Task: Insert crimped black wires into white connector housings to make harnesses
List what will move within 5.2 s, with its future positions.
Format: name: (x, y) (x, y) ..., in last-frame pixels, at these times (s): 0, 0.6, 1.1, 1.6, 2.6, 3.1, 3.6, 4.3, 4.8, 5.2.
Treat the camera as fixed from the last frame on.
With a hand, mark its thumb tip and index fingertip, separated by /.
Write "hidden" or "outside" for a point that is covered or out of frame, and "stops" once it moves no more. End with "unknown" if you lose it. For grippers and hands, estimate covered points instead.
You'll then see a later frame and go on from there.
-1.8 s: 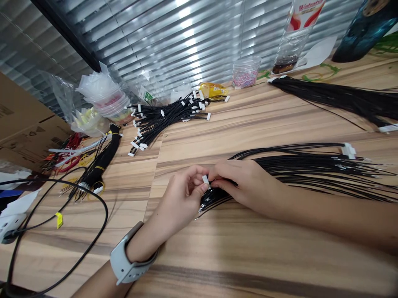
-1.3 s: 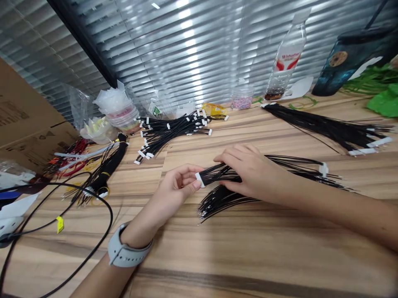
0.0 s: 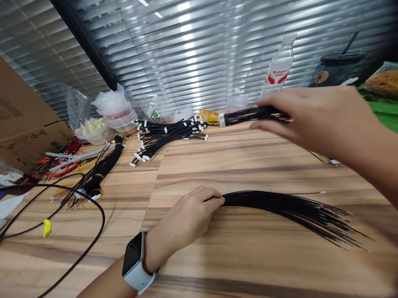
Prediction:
black wire harness with white connectors: (274, 113) (242, 167) (235, 176) (241, 179) (229, 178) (230, 180) stops
bundle of loose crimped black wires: (277, 203) (270, 186) stops
left hand: (215, 207)/(229, 205) (199, 176)/(197, 172) (192, 180)/(195, 177) (199, 185)/(198, 182) (196, 186)/(193, 183) (196, 186)/(193, 183) (195, 187)/(193, 184) (195, 188)/(195, 186) (196, 191)/(197, 187) (199, 191)/(200, 188)
right hand: (257, 124)/(259, 103) (235, 165)/(219, 169) (223, 196)/(216, 194) (223, 198)/(214, 203) (216, 179)/(214, 185) (219, 181)/(218, 187) (218, 183)/(217, 190) (219, 183)/(221, 190) (217, 181)/(220, 188) (217, 185)/(218, 190)

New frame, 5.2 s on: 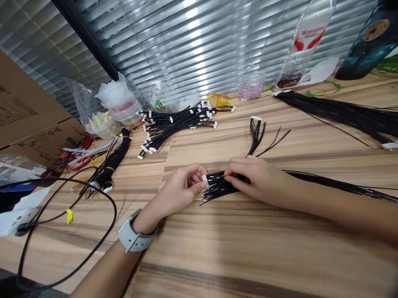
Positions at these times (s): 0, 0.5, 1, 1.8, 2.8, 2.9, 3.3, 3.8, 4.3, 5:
left hand: (208, 183)/(209, 181) (210, 184)/(209, 179) (211, 184)/(209, 178) (215, 185)/(214, 182) (216, 183)/(213, 177) (216, 181)/(212, 176) (217, 182)/(213, 178) (216, 184)/(214, 179) (219, 187)/(216, 182) (219, 189)/(219, 189)
right hand: (228, 177)/(230, 183) (227, 178)/(229, 183) (228, 176)/(229, 182) (225, 179)/(227, 185) (229, 170)/(225, 174) (228, 174)/(221, 176) (230, 178)/(228, 183) (230, 178)/(228, 183) (227, 181)/(215, 172) (226, 182)/(223, 185)

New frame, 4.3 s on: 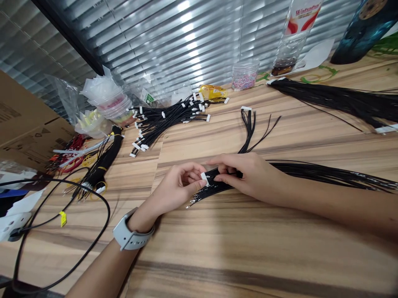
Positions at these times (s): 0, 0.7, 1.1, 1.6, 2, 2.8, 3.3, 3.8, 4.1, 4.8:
black wire harness with white connectors: (235, 168) (240, 166) (242, 160) (242, 155) (237, 155) (240, 153) (239, 154) (241, 156) stops
left hand: (210, 182)/(208, 177) (211, 184)/(211, 184) (210, 186)/(215, 188) (206, 177)/(209, 175) (202, 172)/(201, 169) (198, 174)/(197, 171) (201, 177)/(200, 172) (202, 179)/(201, 174) (203, 179)/(201, 173) (205, 181)/(203, 175)
right hand: (219, 175)/(207, 167) (218, 177)/(215, 179) (221, 180)/(215, 189) (216, 184)/(208, 181) (217, 183)/(218, 186) (220, 175)/(221, 180) (219, 172)/(222, 177) (218, 174)/(222, 181) stops

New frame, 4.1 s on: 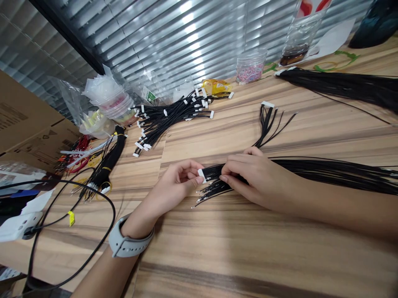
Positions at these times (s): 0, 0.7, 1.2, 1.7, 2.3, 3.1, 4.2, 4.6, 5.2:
left hand: (208, 179)/(206, 172) (210, 181)/(208, 175) (211, 182)/(208, 176) (213, 182)/(211, 177) (214, 180)/(214, 177) (213, 184)/(217, 177) (205, 174)/(207, 174) stops

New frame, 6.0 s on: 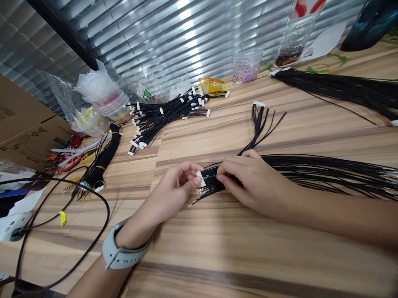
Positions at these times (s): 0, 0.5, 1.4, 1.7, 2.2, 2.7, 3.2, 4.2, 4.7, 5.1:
black wire harness with white connectors: (241, 154) (239, 153) (238, 156) (241, 156) (243, 156) (244, 155) (242, 153) (238, 152) outside outside
left hand: (205, 177)/(207, 175) (207, 174)/(205, 171) (207, 175)/(206, 172) (209, 177)/(209, 176) (211, 177)/(211, 176) (213, 177)/(210, 176) (212, 175)/(211, 174) (242, 196)/(218, 146) (313, 195)/(267, 142) (293, 179)/(270, 144)
right hand: (221, 174)/(224, 183) (221, 177)/(220, 183) (223, 180)/(222, 187) (222, 178)/(222, 185) (223, 180)/(222, 189) (222, 178)/(222, 186) (221, 175)/(219, 181) (214, 162)/(213, 163) unknown

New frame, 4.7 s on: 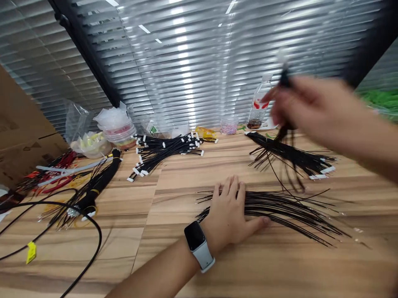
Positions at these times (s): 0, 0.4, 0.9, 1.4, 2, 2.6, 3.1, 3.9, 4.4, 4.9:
black wire harness with white connectors: (287, 124) (282, 90) (272, 158) stops
bundle of loose crimped black wires: (271, 204) (271, 204) (272, 207) (267, 214) (256, 216) (258, 217) (249, 220) (253, 210) stops
black wire harness with white connectors: hidden hidden hidden hidden (177, 168) (210, 173) (218, 174) (241, 186) (248, 187) (250, 185)
left hand: (275, 222)/(246, 182) (263, 210)/(248, 184) (248, 217)/(231, 190) (225, 242)/(225, 209) (154, 179)/(150, 166) (183, 203)/(173, 201) (187, 192)/(181, 189) (195, 201)/(192, 193) (202, 204)/(199, 197) (201, 202)/(197, 195)
right hand: (277, 99)/(263, 106) (270, 96)/(271, 100) (258, 163)/(271, 173) (213, 168)/(214, 170) (203, 168)/(206, 164) (231, 212)/(235, 207) (215, 218)/(213, 217) (214, 204)/(210, 208) (216, 203)/(216, 206) (215, 199)/(215, 205)

